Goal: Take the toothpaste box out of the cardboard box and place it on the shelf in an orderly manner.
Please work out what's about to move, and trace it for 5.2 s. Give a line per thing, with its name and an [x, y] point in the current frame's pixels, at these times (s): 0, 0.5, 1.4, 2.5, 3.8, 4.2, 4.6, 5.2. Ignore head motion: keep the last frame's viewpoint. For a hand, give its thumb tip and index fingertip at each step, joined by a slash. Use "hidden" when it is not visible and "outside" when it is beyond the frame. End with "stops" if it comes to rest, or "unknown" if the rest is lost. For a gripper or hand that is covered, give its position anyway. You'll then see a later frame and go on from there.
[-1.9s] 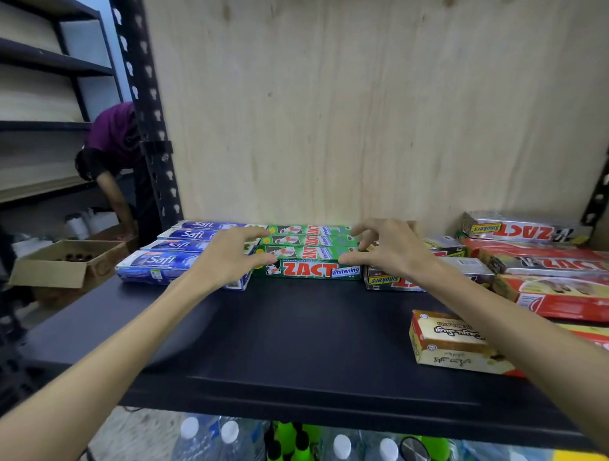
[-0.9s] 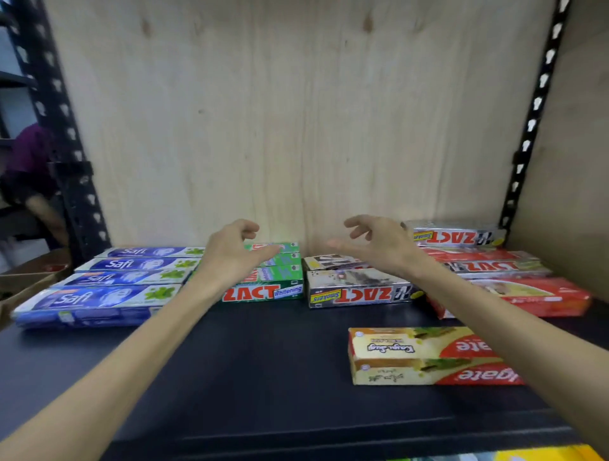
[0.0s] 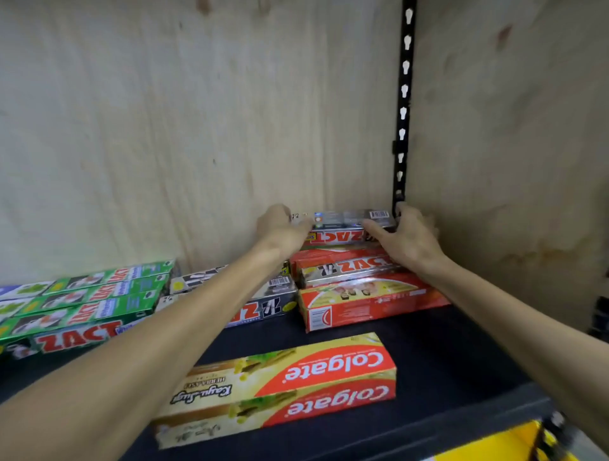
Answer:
silver Zact Smokers toothpaste box: [341, 227] [292, 279] [187, 349] [206, 345] stops
green Zact Whitening toothpaste box: hidden hidden [315, 248] [341, 230] outside outside outside outside
left hand: [309, 215]/[291, 214] [244, 257]/[232, 248] [125, 294]/[118, 309] [323, 237]/[293, 229] outside outside outside outside
right hand: [364, 217]/[388, 212] [355, 253]/[371, 255] [273, 283]/[283, 281] [351, 230]/[379, 215] outside/[67, 392] outside/[70, 390] outside/[56, 389] outside/[60, 382]

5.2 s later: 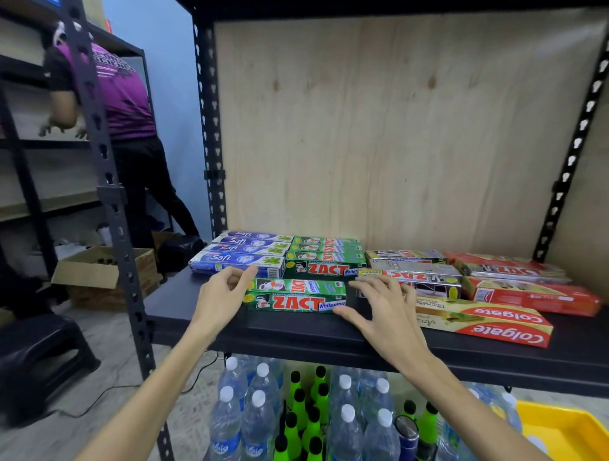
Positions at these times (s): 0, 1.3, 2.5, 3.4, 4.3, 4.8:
green Zact Whitening toothpaste box: [297, 295] [329, 293] [329, 279] [324, 273] [325, 272] [333, 272]
left hand: [256, 266]/[252, 277] [300, 296]/[286, 272] [305, 279]/[291, 260] [300, 282]/[286, 244] [306, 270]/[295, 245] [331, 259]/[317, 240]
right hand: [337, 305]/[351, 283] [362, 296]/[372, 265] [361, 283]/[369, 266] [348, 278]/[361, 245] [348, 270]/[361, 251] [376, 228]/[379, 237]

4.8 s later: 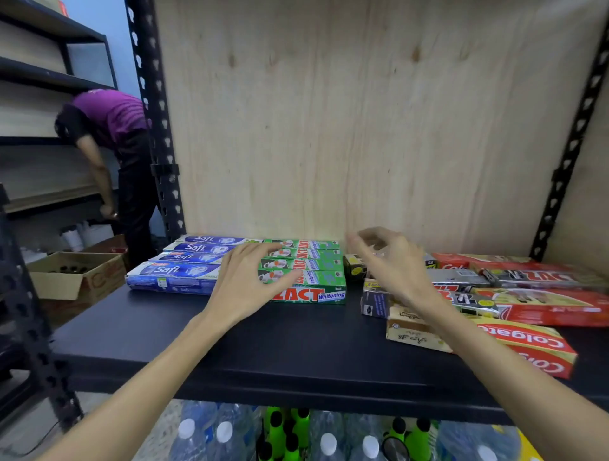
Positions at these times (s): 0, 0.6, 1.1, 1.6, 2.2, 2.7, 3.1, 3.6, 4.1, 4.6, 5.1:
green Zact Whitening toothpaste box: [300, 287] [285, 287] stops
silver Zact Smokers toothpaste box: [366, 263] [402, 255] [387, 251] [393, 248] stops
silver Zact Smokers toothpaste box: [447, 278] [447, 278] [447, 278] [447, 278] [408, 269] [399, 269] [398, 266] [402, 271] [424, 268] [455, 310] [425, 290]
left hand: [298, 270]/[283, 246] [364, 270]/[358, 255] [353, 255]/[346, 243] [389, 259]/[387, 254] [385, 270]/[385, 259] [372, 249]/[369, 252] [374, 259]/[372, 256] [382, 268]/[374, 261] [376, 262]/[379, 245] [441, 297]/[432, 283] [405, 324]/[384, 272]
right hand: [351, 231]/[357, 240] [422, 262]/[415, 248] [406, 252]/[417, 232] [428, 261]/[428, 243] [412, 266]/[410, 245] [418, 272]/[416, 247] [419, 266]/[418, 251] [431, 284]/[427, 256] [457, 272]/[452, 241] [449, 301]/[459, 280] [456, 295]/[463, 253]

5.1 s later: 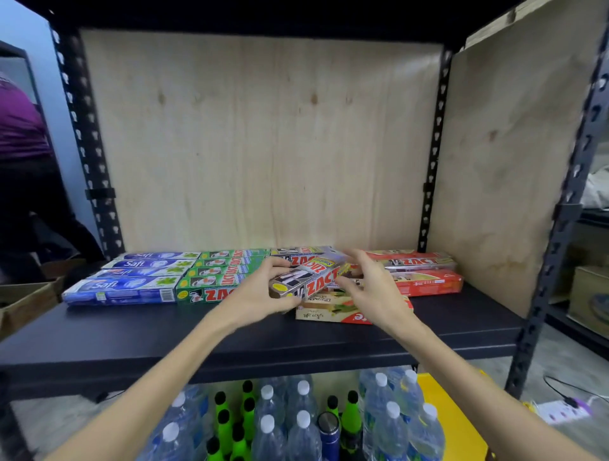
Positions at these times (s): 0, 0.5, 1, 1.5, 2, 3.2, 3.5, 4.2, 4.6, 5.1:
silver Zact Smokers toothpaste box: [327, 282] [327, 282] [327, 282] [327, 282] [323, 280] [319, 266] [334, 280] [322, 299] [323, 288] [312, 265]
silver Zact Smokers toothpaste box: [309, 275] [312, 265] [307, 263] [308, 262] [309, 256] stops
left hand: [302, 302]/[291, 267] [287, 272]/[282, 253] [291, 271]/[284, 256] [289, 268]/[282, 253] [297, 282]/[299, 272] [299, 265]/[294, 250] [302, 276]/[304, 264] [342, 311]/[310, 282] [304, 301]/[295, 279] [287, 270]/[289, 254]
right hand: [338, 278]/[345, 248] [334, 268]/[346, 248] [326, 269]/[336, 254] [327, 260]/[337, 243] [341, 288]/[338, 272] [343, 269]/[348, 243] [359, 283]/[368, 251] [354, 297]/[346, 282] [341, 286]/[355, 255] [331, 274]/[344, 256]

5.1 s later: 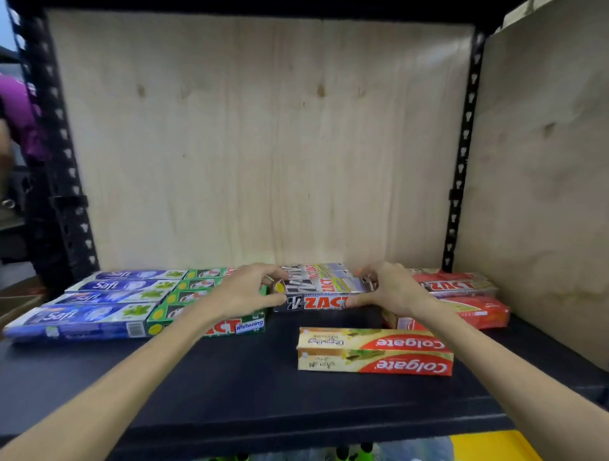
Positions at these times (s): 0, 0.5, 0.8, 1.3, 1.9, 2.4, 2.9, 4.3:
silver Zact Smokers toothpaste box: [449, 285] [449, 285] [449, 285] [449, 285] [448, 289] [411, 277] [322, 321] [320, 315]
left hand: [287, 298]/[289, 277] [284, 306]/[283, 275] [283, 305]/[282, 280] [336, 295]/[322, 266] [422, 292]/[402, 285] [371, 267]/[363, 259] [271, 336]/[268, 310] [280, 315]/[282, 287]
right hand: [342, 303]/[357, 278] [337, 303]/[356, 267] [333, 300]/[355, 266] [365, 284]/[381, 259] [441, 291]/[485, 285] [442, 278]/[458, 255] [363, 306]/[379, 293] [355, 315]/[361, 293]

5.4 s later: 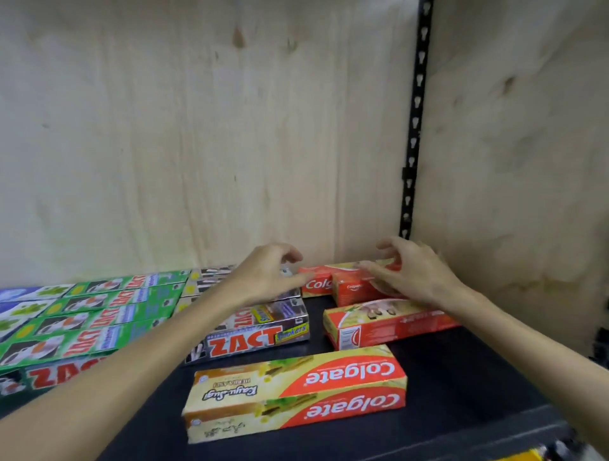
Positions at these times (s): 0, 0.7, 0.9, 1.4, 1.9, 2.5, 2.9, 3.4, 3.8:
left hand: [314, 275]/[302, 258] [308, 259]/[310, 259] [303, 252]/[303, 257] [311, 267]/[303, 255] [306, 263]/[299, 260] [304, 251]/[298, 252] [303, 249]/[298, 251] [317, 275]/[298, 254] [314, 272]/[307, 248]
right hand: [361, 260]/[377, 245] [380, 257]/[387, 247] [386, 258]/[390, 240] [370, 258]/[383, 241] [376, 261]/[384, 241] [373, 260]/[383, 239] [371, 257]/[385, 235] [371, 262]/[384, 245] [373, 262]/[383, 244]

